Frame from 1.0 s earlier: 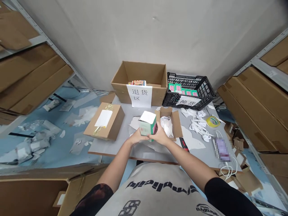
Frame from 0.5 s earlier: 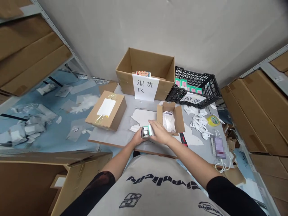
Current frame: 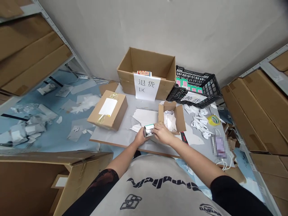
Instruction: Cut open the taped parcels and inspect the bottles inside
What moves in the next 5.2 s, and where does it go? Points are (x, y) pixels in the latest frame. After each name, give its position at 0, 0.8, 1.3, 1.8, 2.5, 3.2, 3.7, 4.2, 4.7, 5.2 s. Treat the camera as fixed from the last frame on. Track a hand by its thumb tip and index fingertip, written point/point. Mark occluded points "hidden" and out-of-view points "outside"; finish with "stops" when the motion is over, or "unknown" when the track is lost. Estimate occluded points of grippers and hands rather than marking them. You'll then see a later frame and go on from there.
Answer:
green and white product box: (149, 130) (148, 131) (147, 131) (150, 130) (152, 130) (156, 129) stops
white bottle with steel lid: (149, 131) (149, 129) (149, 126) (175, 115) (178, 113) (190, 117) (188, 115) (191, 115) (186, 116) (177, 120)
left hand: (150, 137)/(147, 128) (150, 137)/(147, 128) (150, 137)/(146, 129) (149, 142)/(146, 127) (182, 115)/(179, 111) (192, 126)/(182, 115) (191, 126)/(181, 117) (193, 126)/(186, 116) (189, 127)/(182, 118) (166, 128)/(165, 122)
right hand: (155, 132)/(154, 132) (148, 131)/(151, 127) (149, 132)/(151, 124) (189, 99)/(181, 99) (186, 107)/(188, 99) (192, 110)/(193, 103) (190, 111)/(191, 104) (197, 113)/(196, 105) (192, 112)/(190, 108) (185, 116)/(188, 103)

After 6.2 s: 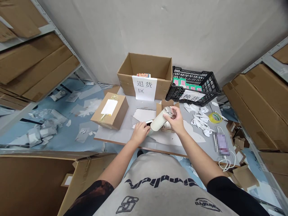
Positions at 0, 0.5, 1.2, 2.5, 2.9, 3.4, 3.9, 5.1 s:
white bottle with steel lid: (161, 119) (159, 114) (159, 116) (146, 128) (147, 128) (148, 127) hidden hidden
left hand: (150, 130)/(150, 129) (152, 131)/(152, 131) (152, 135)/(149, 123) (148, 132)/(145, 122) (149, 132)/(147, 123) (151, 137)/(145, 122) (148, 132)/(147, 125) (145, 132)/(147, 125)
right hand: (165, 116)/(171, 108) (163, 114)/(169, 106) (164, 115)/(170, 107) (146, 131)/(148, 124) (151, 130)/(151, 123) (154, 132)/(154, 130) (151, 130)/(153, 123) (145, 131)/(145, 129)

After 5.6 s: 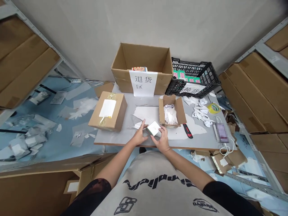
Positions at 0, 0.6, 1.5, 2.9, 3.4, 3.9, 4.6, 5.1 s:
green and white product box: (153, 130) (147, 128) (157, 120) (190, 77) stops
small open carton with packing paper: (171, 112) (171, 112) (171, 112) (171, 112) (171, 112) (174, 112) (266, 98) hidden
left hand: (148, 136)/(149, 121) (145, 133)/(146, 126) (153, 129)/(152, 116) (192, 81)/(189, 78) (163, 89)/(160, 92) (168, 118)/(167, 118) (203, 106)/(200, 105) (141, 137)/(140, 138)
right hand: (153, 136)/(158, 128) (150, 135)/(151, 125) (158, 126)/(164, 114) (189, 77)/(190, 78) (191, 102)/(188, 102) (178, 117)/(174, 117) (233, 118)/(229, 116) (165, 130)/(164, 130)

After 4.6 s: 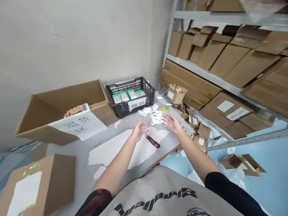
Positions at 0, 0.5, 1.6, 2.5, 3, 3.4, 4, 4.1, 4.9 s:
taped parcel with white label: (38, 187) (38, 187) (57, 185) (129, 137) (129, 138) (129, 135) (128, 138) (127, 131) (134, 143)
left hand: (143, 121)/(143, 119) (92, 199)/(95, 198) outside (120, 141)/(118, 137) unknown
right hand: (169, 117)/(167, 116) (124, 163)/(125, 163) (55, 193)/(59, 185) (134, 133)/(134, 131) (138, 130)/(135, 131) (139, 130)/(137, 131) (137, 131)/(136, 131) (139, 128)/(137, 129) (138, 137)/(137, 136)

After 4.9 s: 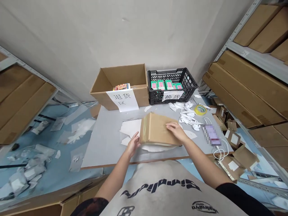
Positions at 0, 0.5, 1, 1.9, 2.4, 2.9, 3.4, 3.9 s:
taped parcel with white label: (159, 130) (155, 132) (157, 137) (155, 128) (156, 130) (154, 129) stops
red and black utility knife: (176, 139) (176, 139) (176, 139) (176, 139) (175, 138) (175, 137) (180, 141) (181, 148)
left hand: (138, 134)/(139, 131) (141, 131)/(140, 127) (142, 132)/(141, 133) (141, 129)/(140, 128) (140, 131)/(139, 134) (139, 122)/(139, 122) (156, 141)/(159, 124) (156, 148)/(167, 129)
right hand: (168, 126)/(166, 125) (171, 126)/(169, 127) (171, 127)/(169, 129) (169, 123)/(167, 125) (174, 131)/(173, 133) (175, 137)/(177, 137) (178, 142)/(181, 142) (181, 145)/(178, 140)

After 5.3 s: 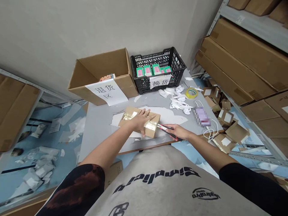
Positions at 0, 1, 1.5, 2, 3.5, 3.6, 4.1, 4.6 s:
red and black utility knife: (168, 132) (168, 134) (165, 137) (165, 136) (177, 119) (172, 126) (163, 129) (162, 130)
left hand: (144, 135)/(154, 115) (155, 133)/(156, 118) (155, 133)/(155, 123) (154, 133)/(151, 136) (152, 133)/(154, 134) (152, 132)/(154, 133) (150, 130)/(151, 131) (149, 130)/(150, 132)
right hand: (165, 130)/(161, 125) (169, 136)/(164, 129) (167, 140)/(162, 133) (168, 139)/(161, 133) (178, 123)/(173, 117) (176, 128)/(170, 122) (166, 132)/(159, 127) (165, 132)/(158, 127)

